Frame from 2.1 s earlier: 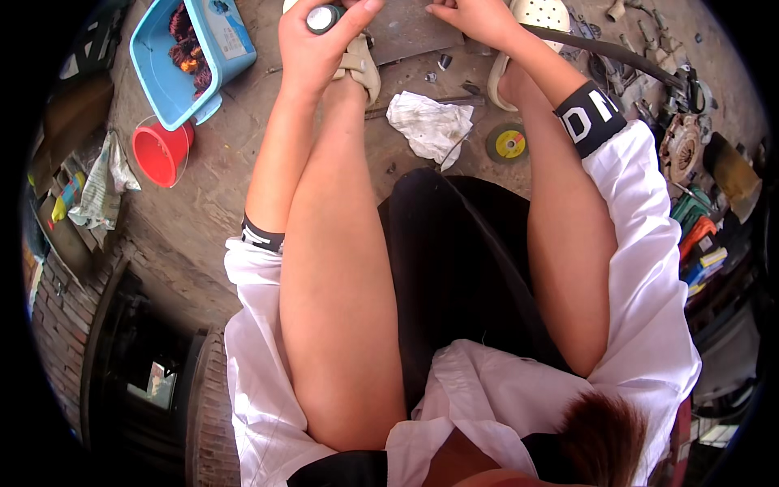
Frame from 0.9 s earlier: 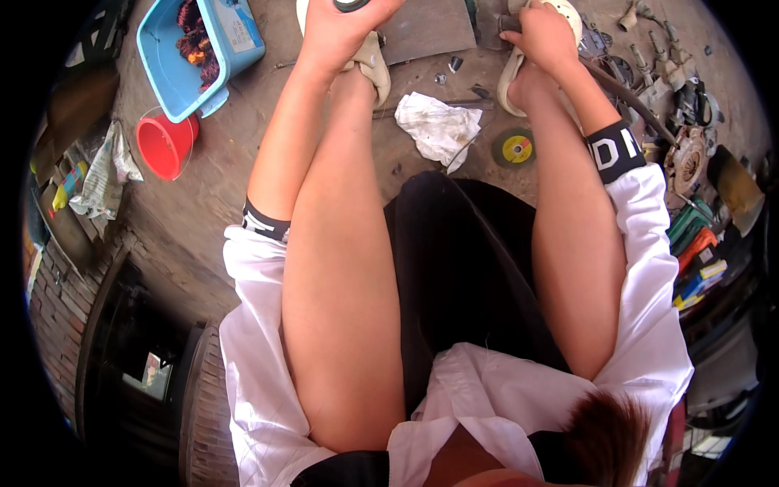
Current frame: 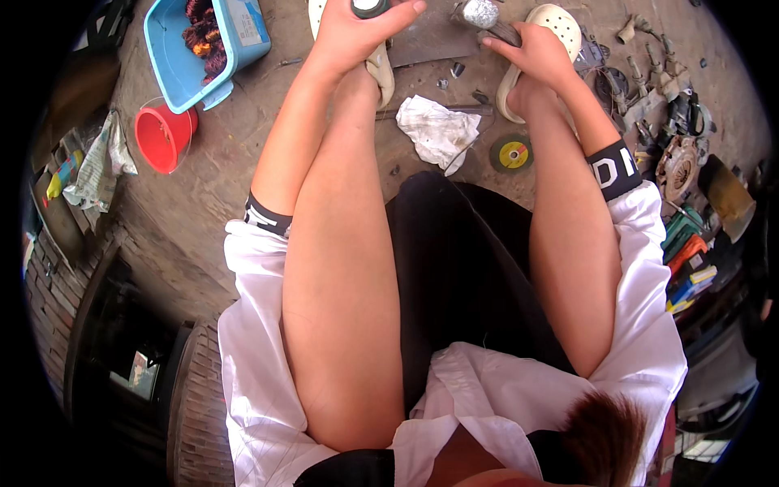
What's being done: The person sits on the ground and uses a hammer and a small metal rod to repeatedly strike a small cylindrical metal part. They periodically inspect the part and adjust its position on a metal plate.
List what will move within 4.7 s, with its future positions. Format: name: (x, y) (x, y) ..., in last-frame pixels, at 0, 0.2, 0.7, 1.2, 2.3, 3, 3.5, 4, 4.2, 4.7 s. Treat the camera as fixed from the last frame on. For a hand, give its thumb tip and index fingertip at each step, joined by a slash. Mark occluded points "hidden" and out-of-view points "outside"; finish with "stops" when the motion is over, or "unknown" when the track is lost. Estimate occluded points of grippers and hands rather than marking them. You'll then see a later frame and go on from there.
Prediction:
green-handled screwdriver: (370, 6) (389, 10) (418, 21) outside (273, 41) (271, 64) (300, 50) (316, 53) (332, 55) (328, 57)
hammer with dark handle: (493, 27) (490, 22) (606, 32) outside (496, 37) stops
small cylindrical metal part: hidden hidden hidden hidden hidden (392, 7) (398, 15) (404, 24) stops
left hand: (414, 7)/(399, 7) (431, 24)/(421, 17) (442, 31)/(446, 15) outside (317, 10)/(309, 1) (312, 36)/(312, 20) (349, 28)/(337, 14) (367, 38)/(360, 11) (393, 37)/(383, 14) (386, 50)/(385, 14)
right hand: (487, 42)/(513, 42) (491, 39)/(513, 41) (544, 44)/(543, 8) (534, 20)/(540, 4) (443, 37)/(441, 15) (409, 21)/(413, 5) (413, 43)/(404, 21) (411, 45)/(400, 15) (420, 50)/(407, 11) (413, 46)/outside

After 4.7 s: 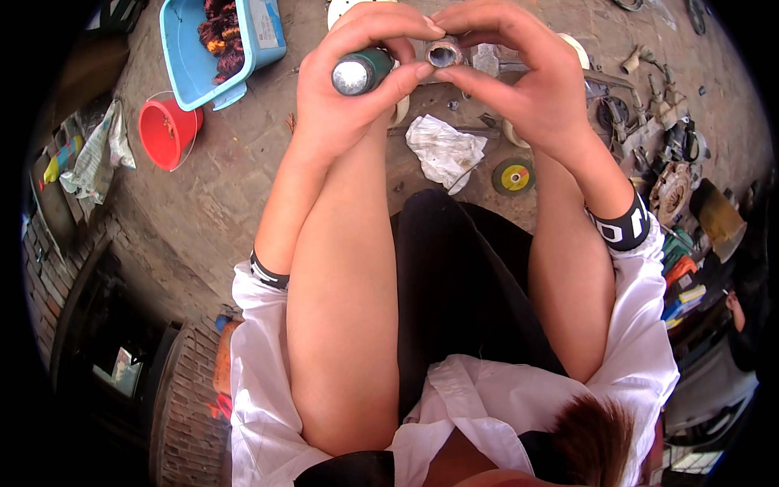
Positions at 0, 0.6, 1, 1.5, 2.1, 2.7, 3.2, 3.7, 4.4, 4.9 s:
green-handled screwdriver: (363, 72) (371, 70) (366, 68) (333, 53) (308, 65) (363, 32) hidden hidden hidden (413, 21)
small cylindrical metal part: (444, 55) (444, 54) (446, 47) (445, 33) (407, 61) (414, 54) hidden hidden hidden hidden
left hand: (420, 73)/(424, 37) (424, 76)/(431, 34) (428, 74)/(426, 31) (387, 40)/(367, 18) (346, 37)/(342, 16) (410, 32)/(403, 27) (474, 15)/(461, 11) (469, 18)/(457, 5) (461, 13)/(446, 8) (458, 21)/(444, 18)
right hand: (447, 72)/(445, 24) (448, 77)/(440, 23) (455, 74)/(450, 32) (453, 55)/(452, 33) (407, 65)/(406, 42) (418, 64)/(413, 44) (415, 48)/(412, 27) (410, 45)/(405, 16) (463, 32)/(465, 14) (516, 75)/(525, 58)

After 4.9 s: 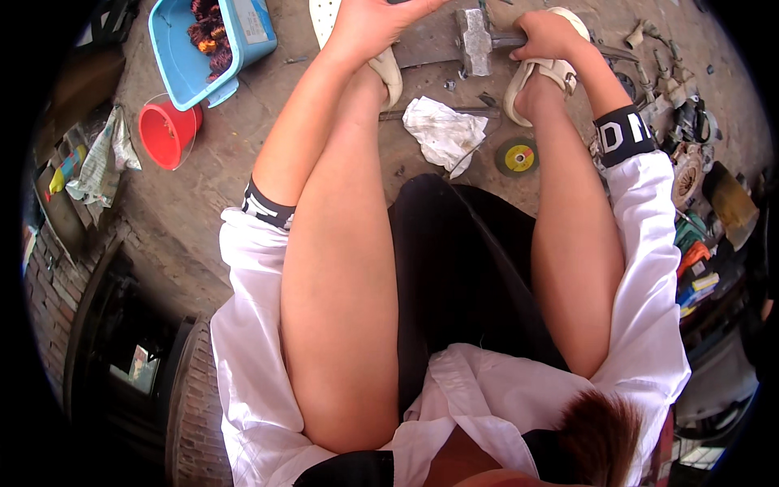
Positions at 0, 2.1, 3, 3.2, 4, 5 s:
green-handled screwdriver: (397, 1) outside outside outside outside outside
hammer with dark handle: (493, 41) outside outside outside (509, 34) (509, 34)
right hand: (517, 53)/(525, 35) (589, 19)/(578, 10) (563, 28)/(556, 56) (536, 23)/(553, 42) (426, 47)/(418, 24) (405, 28)/(402, 16)

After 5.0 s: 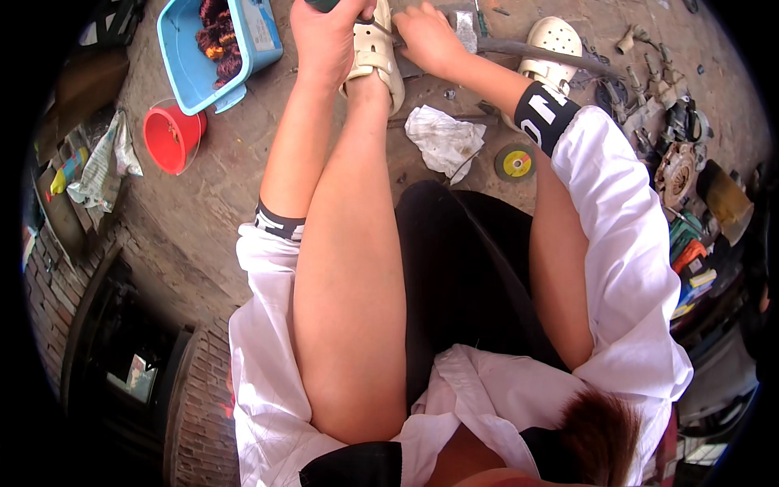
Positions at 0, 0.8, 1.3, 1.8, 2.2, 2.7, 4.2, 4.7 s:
green-handled screwdriver: (326, 4) hidden hidden outside (422, 10) outside (301, 12) (333, 4)
hammer with dark handle: (497, 45) (487, 44) (487, 45) (516, 39) outside outside (497, 35) (497, 35)
left hand: outside outside outside outside/(431, 1) (453, 14)/(437, 8) outside outside/(324, 4) outside
right hand: (404, 41)/(400, 29) (499, 57)/(518, 44) (494, 57)/(516, 47) (531, 55)/(549, 64) (541, 20)/(556, 58) (656, 4)/(610, 43) (412, 36)/(404, 26) (404, 37)/(403, 29)

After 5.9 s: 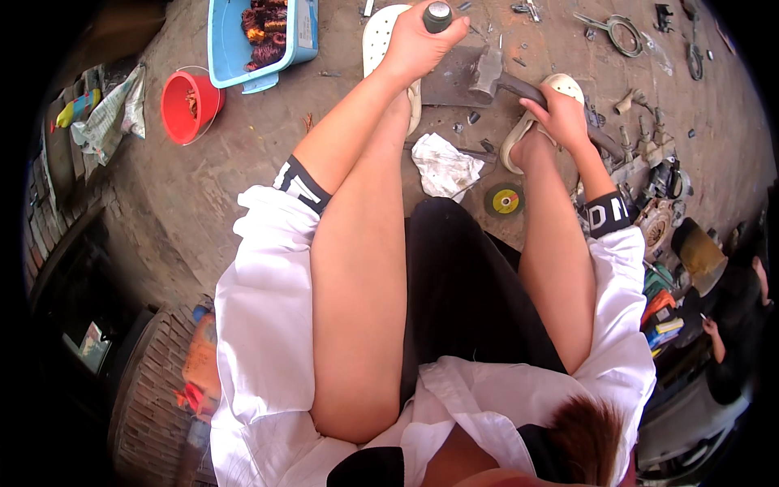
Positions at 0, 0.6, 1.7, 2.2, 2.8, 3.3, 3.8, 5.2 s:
green-handled screwdriver: (437, 17) (446, 47) (424, 23) (421, 23) (488, 72) (508, 87) (499, 61) (341, 21)
hammer with dark handle: (504, 80) (506, 54) (531, 69) (530, 68) (529, 66) (538, 65) (681, 196) (555, 130)
left hand: (466, 22)/(441, 33) (468, 54)/(457, 48) (457, 27)/(438, 34) (459, 29)/(436, 35) (502, 80)/(486, 66) (506, 95)/(501, 77) (501, 73)/(490, 53) outside/(368, 6)
right hand: (522, 98)/(539, 98) (546, 94)/(556, 126) (545, 104)/(542, 131) (544, 101)/(541, 130) (546, 99)/(539, 128) (555, 100)/(551, 130) (608, 183)/(600, 167) (468, 86)/(471, 70)

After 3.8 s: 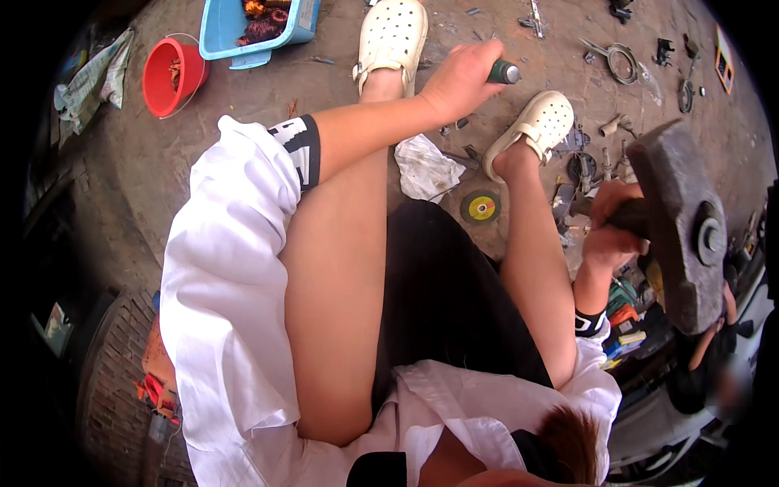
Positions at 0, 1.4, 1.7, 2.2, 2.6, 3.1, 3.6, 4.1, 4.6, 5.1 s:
green-handled screwdriver: (502, 72) (359, 3) (360, 5) (426, 68) (431, 71) (445, 78) (437, 74) (444, 74) stops
hammer with dark handle: (667, 224) (544, 120) stops
small cylindrical metal part: hidden hidden (430, 64) (469, 67) (483, 87) (491, 89) (482, 90) (486, 94) stops
left hand: (502, 83)/(495, 62) outside outside/(387, 5) (470, 86)/(475, 52) (470, 111)/(486, 69) (480, 109)/(497, 79) (477, 114)/(487, 74) (468, 104)/(480, 84) (475, 114)/(479, 79) (479, 116)/(484, 74)
right hand: (600, 205)/(589, 188) (463, 91)/(469, 76) (429, 70)/(433, 65) (501, 86)/(502, 71) (502, 108)/(519, 93) (518, 109)/(528, 102) (580, 96)/(604, 94) (499, 119)/(517, 80) (506, 113)/(515, 79) (510, 114)/(515, 79)

